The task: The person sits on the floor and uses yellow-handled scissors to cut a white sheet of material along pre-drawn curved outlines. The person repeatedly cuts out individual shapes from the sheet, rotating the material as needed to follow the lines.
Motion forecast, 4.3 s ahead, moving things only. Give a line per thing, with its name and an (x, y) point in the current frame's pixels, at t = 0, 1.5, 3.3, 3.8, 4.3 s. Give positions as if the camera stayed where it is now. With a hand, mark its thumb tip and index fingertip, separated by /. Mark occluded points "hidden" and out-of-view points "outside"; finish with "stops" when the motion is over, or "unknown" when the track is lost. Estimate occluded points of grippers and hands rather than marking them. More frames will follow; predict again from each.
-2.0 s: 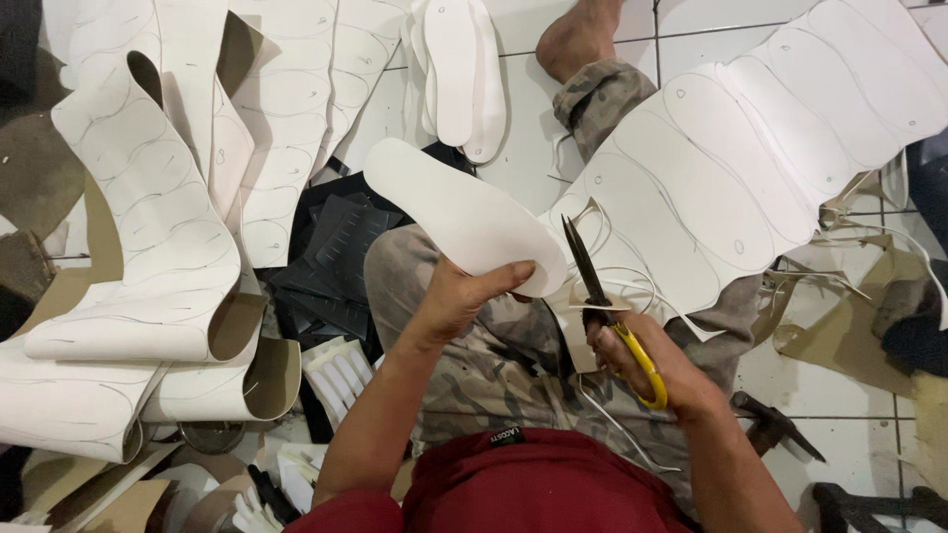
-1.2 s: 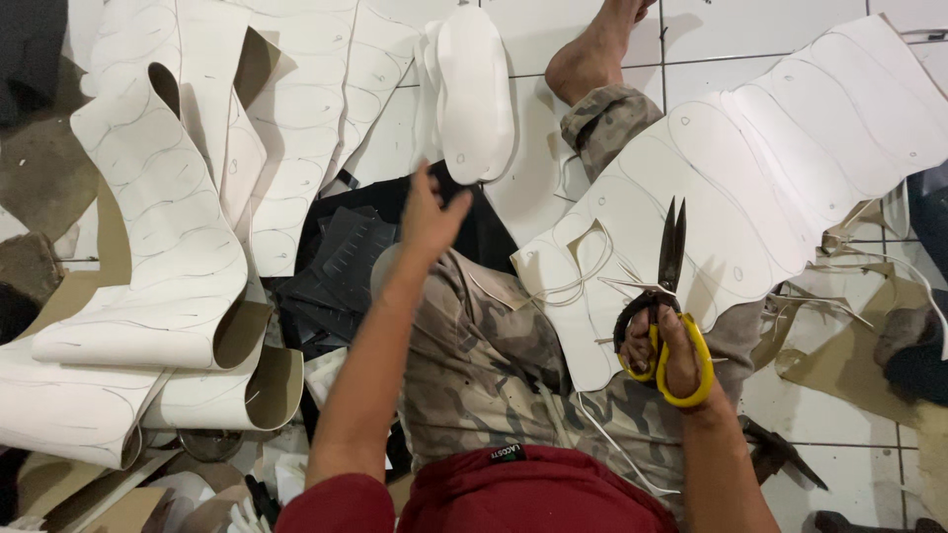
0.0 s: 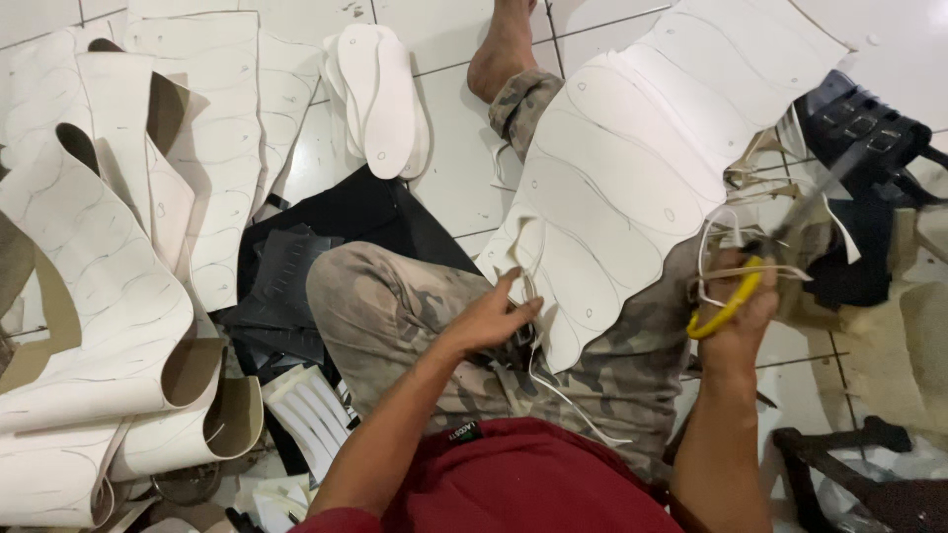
yellow-handled scissors: (755, 259) (758, 234) hidden hidden hidden
white sheet with traced outlines: (659, 155) (756, 114) hidden hidden (823, 89)
thin curled white offcut strip: (526, 255) (526, 255) (592, 402) (583, 397) (601, 120)
left hand: (541, 300)/(518, 268) (593, 313)/(586, 302) (573, 442)/(572, 430) (572, 429)/(573, 421) (661, 392)/(733, 325)

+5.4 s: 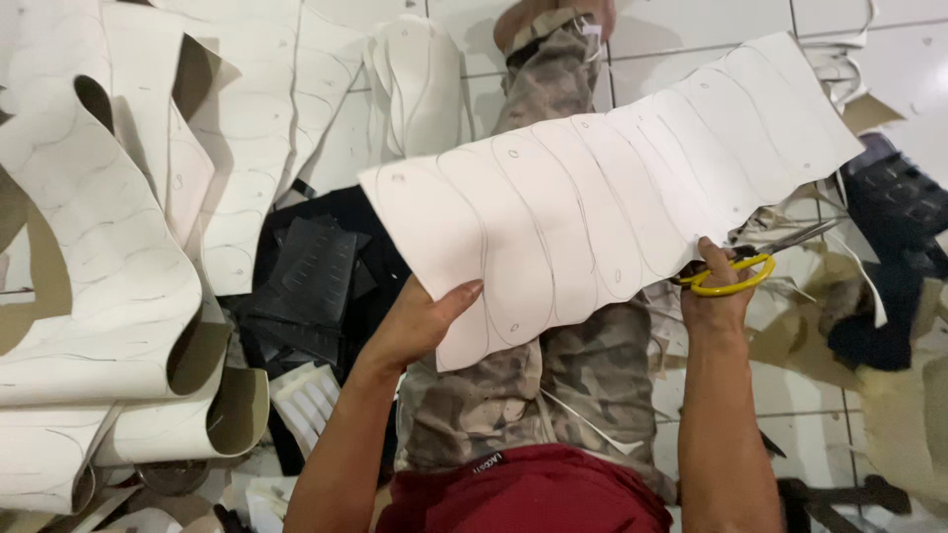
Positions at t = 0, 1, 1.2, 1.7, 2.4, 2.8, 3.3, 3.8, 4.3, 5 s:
yellow-handled scissors: (741, 262) (600, 428) (586, 427) (564, 410) (549, 400) (544, 411) (546, 422) (518, 396) (525, 355) (502, 316)
white sheet with traced outlines: (615, 207) (583, 195) (586, 192) (584, 198) (585, 204) (583, 208) (581, 209) (574, 210) stops
left hand: (480, 284)/(479, 253) (460, 288)/(449, 248) (483, 300)/(461, 239) (489, 322)/(464, 263) (475, 332)/(456, 277) (462, 325)/(453, 285) (465, 338)/(443, 279) (428, 311)/(415, 260) (440, 322)/(411, 265) (443, 333)/(413, 270)
right hand: (703, 235)/(724, 253) (612, 454)/(606, 414) (585, 450)/(556, 428) (550, 417)/(558, 433) (528, 403)/(529, 416) (522, 413)/(534, 436) (512, 391)/(512, 419) (527, 390)/(503, 445) (525, 343)/(497, 338) (497, 316)/(487, 351)

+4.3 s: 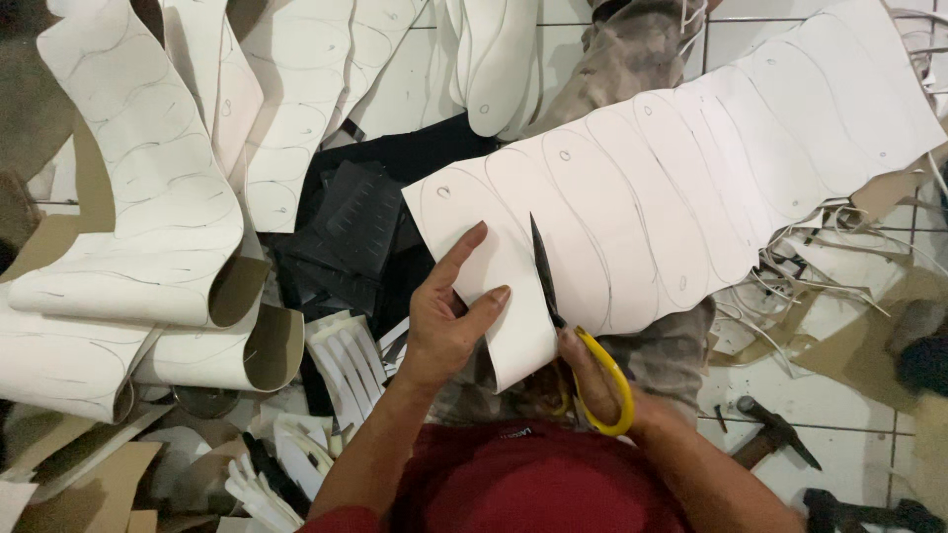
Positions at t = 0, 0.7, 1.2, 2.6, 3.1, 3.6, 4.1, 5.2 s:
yellow-handled scissors: (570, 333) (566, 292) (557, 269) (610, 365) (601, 364) (621, 380) (625, 387) (628, 340)
white sheet with traced outlines: (684, 185) (684, 178) (703, 179) (763, 183) stops
white cut-out insole: hidden hidden hidden (509, 191) (510, 196) (525, 202) (538, 232) (585, 291)
left hand: (500, 291)/(474, 226) (504, 304)/(476, 232) (513, 322)/(495, 246) (570, 290)/(544, 218) (544, 266)/(529, 204) (572, 291)/(557, 214) (565, 287)/(549, 207) (577, 288)/(559, 215)
right hand: (574, 321)/(542, 312) (561, 292)/(544, 327) (532, 257)/(531, 309) (592, 371)/(588, 380) (582, 375)/(588, 384) (585, 357)/(569, 337) (583, 380)/(569, 335) (586, 366)/(582, 327)

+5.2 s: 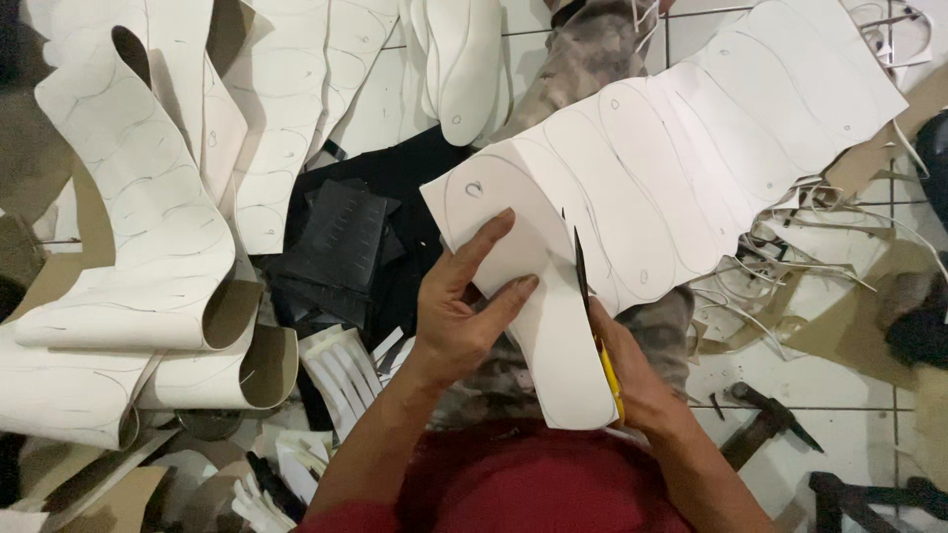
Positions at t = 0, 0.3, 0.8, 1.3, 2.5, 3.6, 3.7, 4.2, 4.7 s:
yellow-handled scissors: (595, 329) (594, 331) (596, 335) (601, 325) (605, 314) (627, 330) (633, 327) (620, 310) (594, 314)
white cut-out insole: (536, 281) (528, 277) (526, 286) (526, 292) (533, 315) (489, 335) (485, 333) (373, 143) (480, 196)
left hand: (530, 279)/(504, 211) (526, 282)/(501, 209) (533, 297)/(520, 221) (525, 312)/(526, 243) (540, 321)/(552, 264) (501, 326)/(538, 279) (495, 309)/(526, 290) (442, 241)/(314, 187) (568, 258)/(532, 226)
right hand: (556, 357)/(553, 320) (572, 345)/(551, 330) (583, 346)/(575, 330) (595, 336)/(585, 339) (582, 333)/(579, 279) (614, 343)/(634, 353) (622, 345)/(644, 354) (610, 325)/(601, 337) (567, 328)/(545, 320)

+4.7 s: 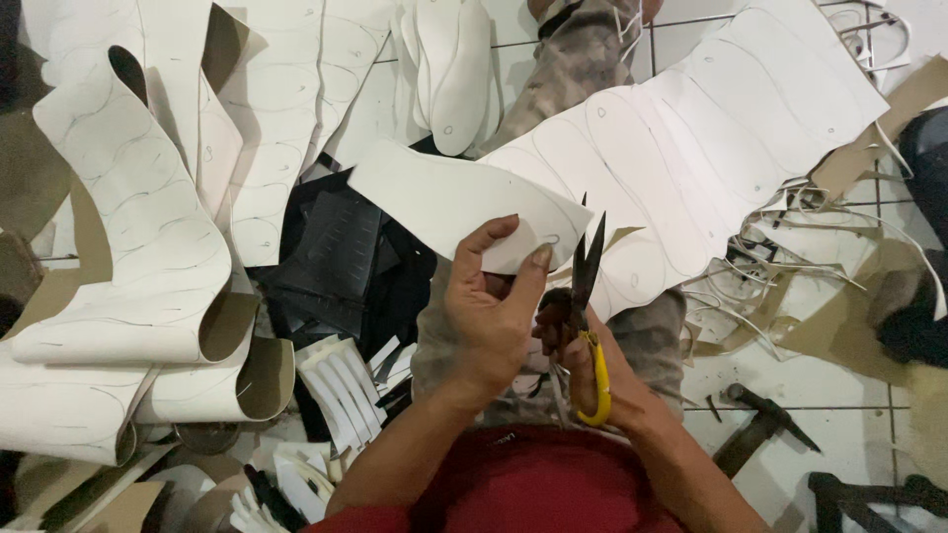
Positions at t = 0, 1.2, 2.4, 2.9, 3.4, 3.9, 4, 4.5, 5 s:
yellow-handled scissors: (584, 318) (600, 328) (600, 329) (590, 341) (596, 338) (590, 338) (590, 335) (614, 382) (576, 295)
white cut-out insole: (467, 204) (463, 195) (461, 181) (469, 203) (487, 207) (506, 243) (514, 250) (522, 260) (543, 311)
left hand: (554, 263)/(518, 232) (538, 278)/(507, 224) (520, 275)/(499, 209) (498, 255)/(468, 185) (516, 282)/(495, 212) (515, 274)/(496, 200) (523, 282)/(507, 205) (534, 292)/(511, 214) (537, 277)/(521, 208)
right hand: (557, 332)/(536, 325) (595, 337)/(583, 351) (593, 338)/(583, 349) (577, 360)/(581, 359) (577, 349)/(580, 351) (575, 358)/(576, 350) (565, 361)/(554, 316) (575, 360)/(568, 357) (576, 368)/(554, 349)

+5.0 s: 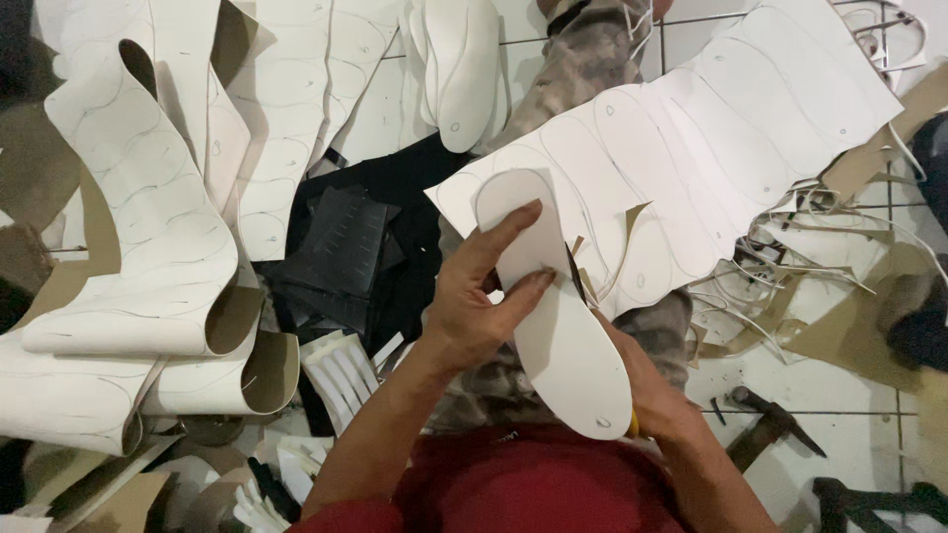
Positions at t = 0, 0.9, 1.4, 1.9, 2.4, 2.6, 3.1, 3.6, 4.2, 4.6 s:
yellow-handled scissors: (584, 293) (596, 282) (593, 332) (610, 314) (620, 322) (626, 325) (643, 315) (605, 314) (599, 308) (608, 307)
white cut-out insole: (551, 308) (574, 330) (557, 323) (556, 330) (536, 346) (523, 347) (500, 312) (508, 210) (530, 235) (524, 239)
left hand: (545, 274)/(531, 204) (570, 298)/(564, 227) (551, 282)/(543, 228) (570, 303)/(567, 246) (555, 307)/(562, 259) (549, 312)/(562, 267) (516, 294)/(509, 213) (508, 266)/(484, 202) (588, 257)/(547, 233) (593, 260)/(550, 237)
right hand: (582, 367)/(559, 347) (574, 347)/(568, 320) (573, 337)/(573, 338) (594, 319)/(573, 319) (605, 334)/(605, 334) (606, 345)/(615, 343) (628, 334)/(637, 331) (593, 328)/(585, 336) (584, 327)/(571, 283) (592, 331)/(574, 314)

